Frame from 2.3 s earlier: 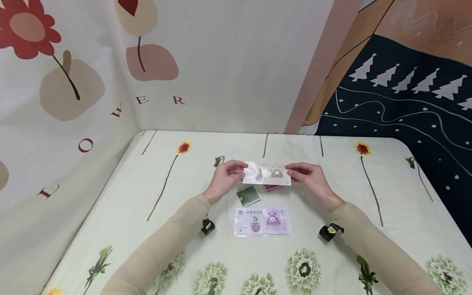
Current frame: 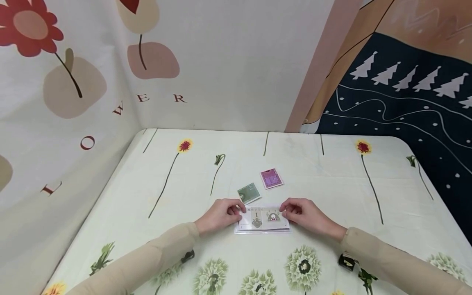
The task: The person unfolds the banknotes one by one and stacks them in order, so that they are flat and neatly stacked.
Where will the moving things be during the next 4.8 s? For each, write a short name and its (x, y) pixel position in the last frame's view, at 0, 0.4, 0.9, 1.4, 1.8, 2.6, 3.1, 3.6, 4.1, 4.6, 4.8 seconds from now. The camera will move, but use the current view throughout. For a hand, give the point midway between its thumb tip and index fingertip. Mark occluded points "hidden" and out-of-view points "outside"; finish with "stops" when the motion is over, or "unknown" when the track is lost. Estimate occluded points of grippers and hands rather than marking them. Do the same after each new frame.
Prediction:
left hand: (237, 216) (237, 217) (237, 217) (235, 216) (235, 210) (247, 182) (252, 171) (259, 171) (262, 174) (257, 169) (258, 168)
right hand: (275, 214) (275, 215) (274, 216) (274, 216) (275, 211) (278, 182) (275, 179) stops

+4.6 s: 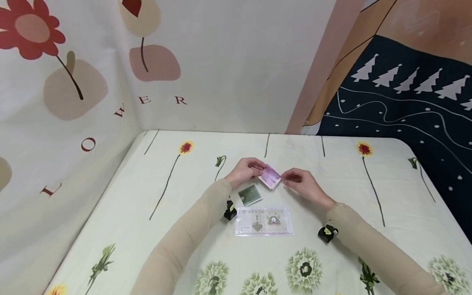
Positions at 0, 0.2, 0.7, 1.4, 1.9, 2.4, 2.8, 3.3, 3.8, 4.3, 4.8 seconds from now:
purple play banknote: (270, 177) (271, 175) (275, 174) (276, 175) (271, 176) (269, 177) (267, 179) (265, 184) (264, 194) (264, 206) (264, 218)
left hand: (258, 171) (259, 170) (264, 177) (269, 174) (259, 171) (246, 174) (241, 176) (238, 181) (236, 191) (236, 204) (236, 217)
right hand: (277, 180) (277, 180) (278, 175) (275, 175) (279, 176) (285, 179) (281, 180) (279, 183) (278, 194) (278, 206) (276, 216)

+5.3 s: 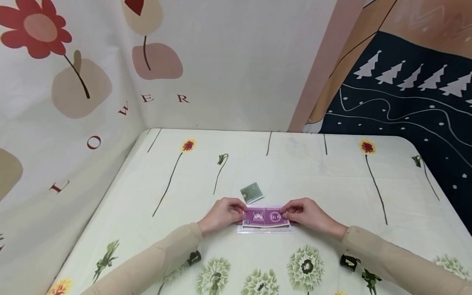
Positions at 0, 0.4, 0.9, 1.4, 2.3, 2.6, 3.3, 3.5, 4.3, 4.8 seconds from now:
green play banknote: (251, 193) (251, 193) (251, 193) (251, 193) (251, 193) (251, 193) (252, 190) (253, 190) (259, 180) (265, 179)
left hand: (239, 216) (240, 215) (240, 216) (240, 217) (233, 193) (233, 190) (236, 184) (241, 183) (252, 181) (254, 186)
right hand: (276, 216) (276, 217) (275, 217) (276, 216) (260, 195) (256, 193) (255, 189) (256, 188) (264, 179) (268, 179)

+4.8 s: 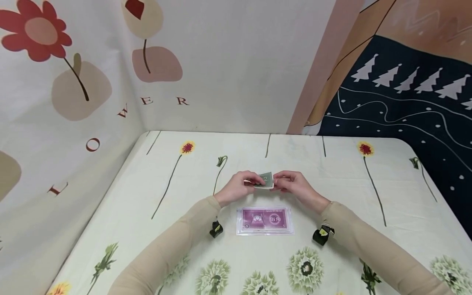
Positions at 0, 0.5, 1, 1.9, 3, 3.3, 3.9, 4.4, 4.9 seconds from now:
green play banknote: (264, 180) (266, 184) (266, 184) (265, 180) (266, 187) (265, 192) (265, 210) (265, 216) (264, 217)
left hand: (253, 187) (260, 183) (260, 179) (248, 174) (241, 185) (239, 190) (240, 208) (240, 215) (239, 214)
right hand: (267, 181) (263, 184) (260, 185) (272, 179) (280, 185) (278, 189) (278, 206) (276, 213) (274, 216)

